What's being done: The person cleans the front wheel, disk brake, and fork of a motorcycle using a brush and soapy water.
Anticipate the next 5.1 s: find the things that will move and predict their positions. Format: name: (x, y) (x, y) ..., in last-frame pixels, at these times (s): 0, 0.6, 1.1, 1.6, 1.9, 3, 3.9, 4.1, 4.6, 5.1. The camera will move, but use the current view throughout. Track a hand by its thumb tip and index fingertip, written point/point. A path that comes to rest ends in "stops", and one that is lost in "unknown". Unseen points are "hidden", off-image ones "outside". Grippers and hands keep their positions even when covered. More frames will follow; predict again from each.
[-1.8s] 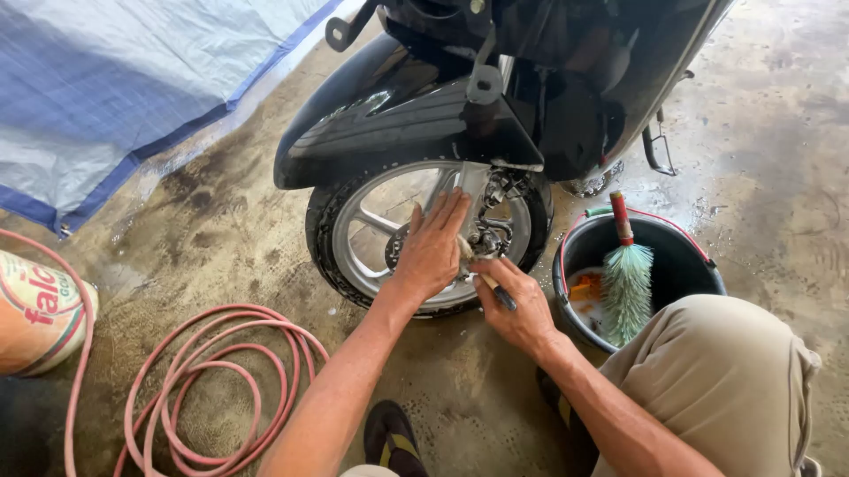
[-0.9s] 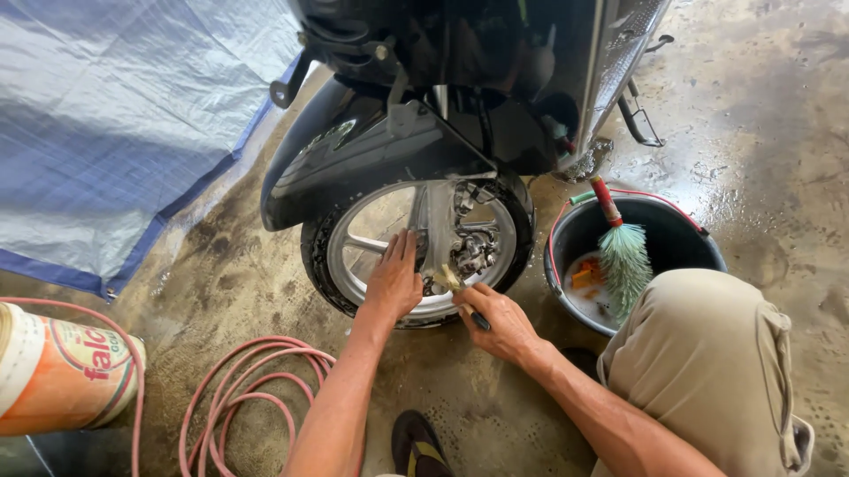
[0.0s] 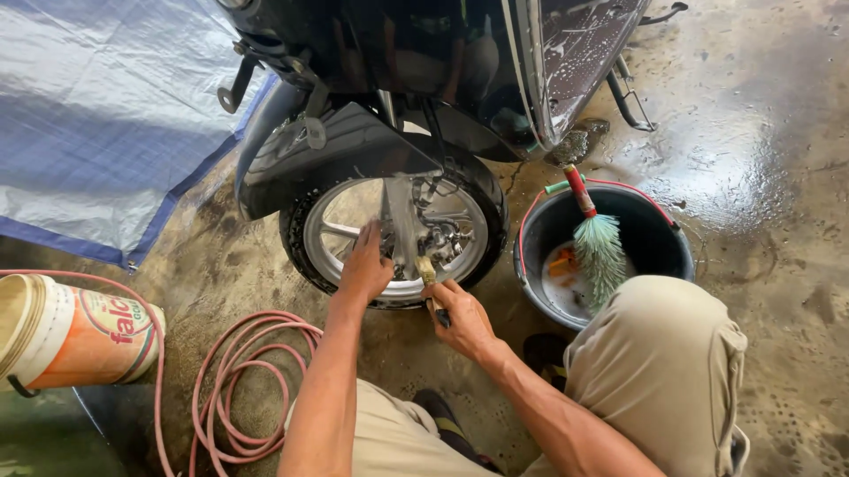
small paintbrush with wooden, dark-tipped handle: (432, 290) (429, 254) (428, 227) (426, 219) (423, 218) (424, 230) (425, 232) (410, 240) (424, 233) (425, 230)
right hand: (427, 303)/(424, 296) (425, 265)/(419, 252) (426, 232)/(419, 226) (426, 218)/(419, 215) (422, 220)/(415, 217) (424, 234)/(417, 229) (424, 237)/(418, 231) (411, 247)/(403, 240) (422, 239)/(414, 232) (424, 234)/(415, 228)

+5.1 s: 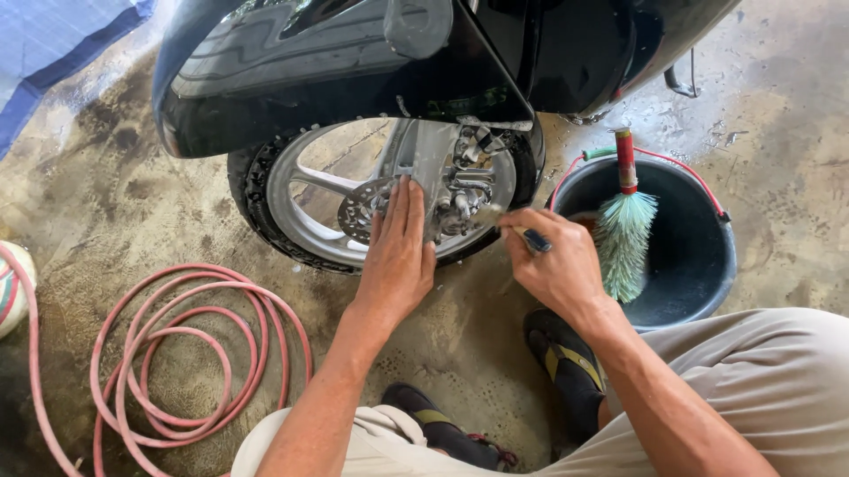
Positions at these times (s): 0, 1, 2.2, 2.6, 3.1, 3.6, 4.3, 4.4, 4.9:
small paintbrush with wooden, dark-tipped handle: (512, 228) (526, 213) (510, 217) (513, 211) (518, 209) (519, 212) (507, 216) (505, 212) (528, 205)
right hand: (508, 233)/(498, 224) (521, 219)/(511, 213) (509, 223)/(502, 219) (511, 214)/(504, 212) (516, 214)/(503, 209) (519, 214)/(506, 209) (501, 221)/(492, 218) (504, 214)/(490, 213) (527, 206)/(512, 203)

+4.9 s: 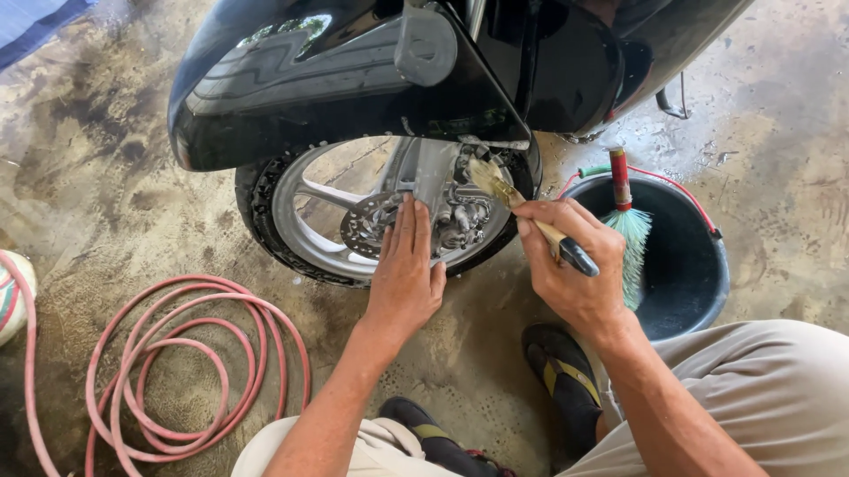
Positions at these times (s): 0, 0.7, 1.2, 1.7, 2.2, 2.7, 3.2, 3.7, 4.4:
small paintbrush with wooden, dark-tipped handle: (531, 216) (507, 227) (492, 244) (483, 248) (465, 265) (475, 257) (477, 268) (502, 255) (492, 261)
right hand: (529, 217)/(515, 215) (504, 236)/(498, 232) (493, 249)/(485, 243) (479, 260)/(470, 252) (463, 270)/(454, 261) (471, 269)/(467, 260) (475, 284)/(469, 277) (493, 263)/(484, 253) (487, 276)/(481, 266)

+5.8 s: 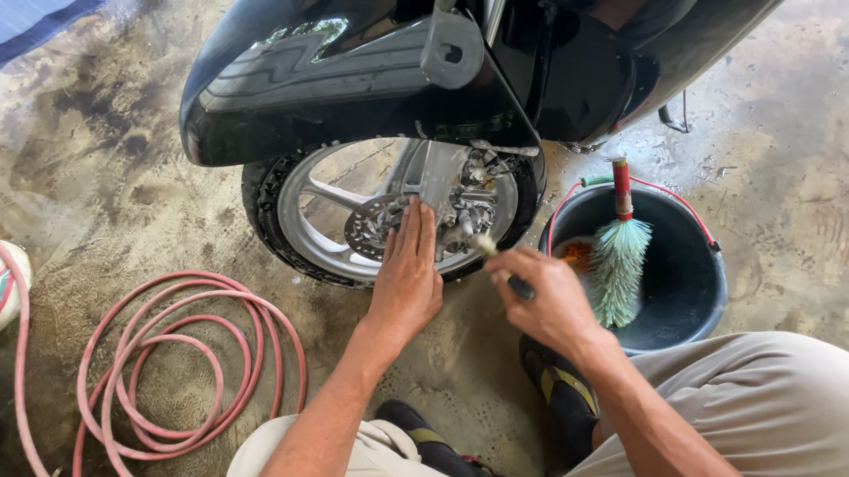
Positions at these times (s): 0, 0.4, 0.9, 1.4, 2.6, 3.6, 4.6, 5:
small paintbrush with wooden, dark-tipped handle: (501, 266) (505, 258) (506, 258) (496, 248) (513, 251) (478, 280) (459, 291) (465, 276)
right hand: (497, 279)/(486, 269) (496, 272)/(487, 263) (501, 269)/(492, 259) (494, 255)/(478, 250) (511, 260)/(501, 251) (474, 296)/(467, 286) (453, 306)/(447, 299) (458, 294)/(453, 285)

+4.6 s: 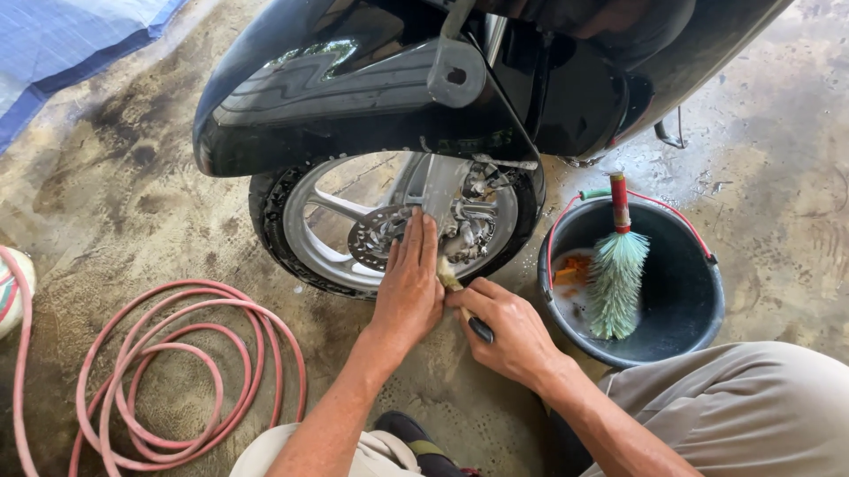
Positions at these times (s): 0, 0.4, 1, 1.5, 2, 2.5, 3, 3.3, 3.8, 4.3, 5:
small paintbrush with wooden, dark-tipped handle: (463, 301) (469, 286) (460, 290) (467, 280) (468, 275) (459, 296) (465, 290) (461, 295) (472, 279) (464, 298) (462, 305)
right hand: (457, 315)/(451, 308) (462, 303)/(457, 294) (449, 308)/(454, 303) (455, 293)/(450, 283) (459, 285)/(452, 276) (452, 314)/(450, 300) (454, 302)/(452, 288) (449, 310)/(447, 294) (461, 290)/(455, 273) (457, 312)/(448, 297) (458, 327)/(457, 319)

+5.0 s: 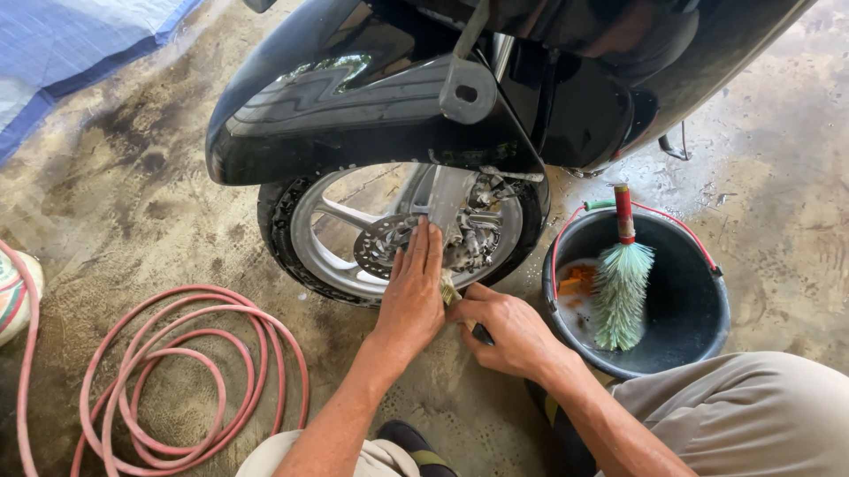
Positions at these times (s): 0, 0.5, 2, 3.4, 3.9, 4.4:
small paintbrush with wooden, dark-tipped handle: (464, 311) (478, 302) (456, 332) (465, 317) (481, 309) (493, 303)
right hand: (461, 333)/(459, 325) (480, 328)/(472, 318) (458, 354)/(453, 346) (472, 346)/(459, 330) (475, 327)/(472, 318) (486, 323)/(481, 312)

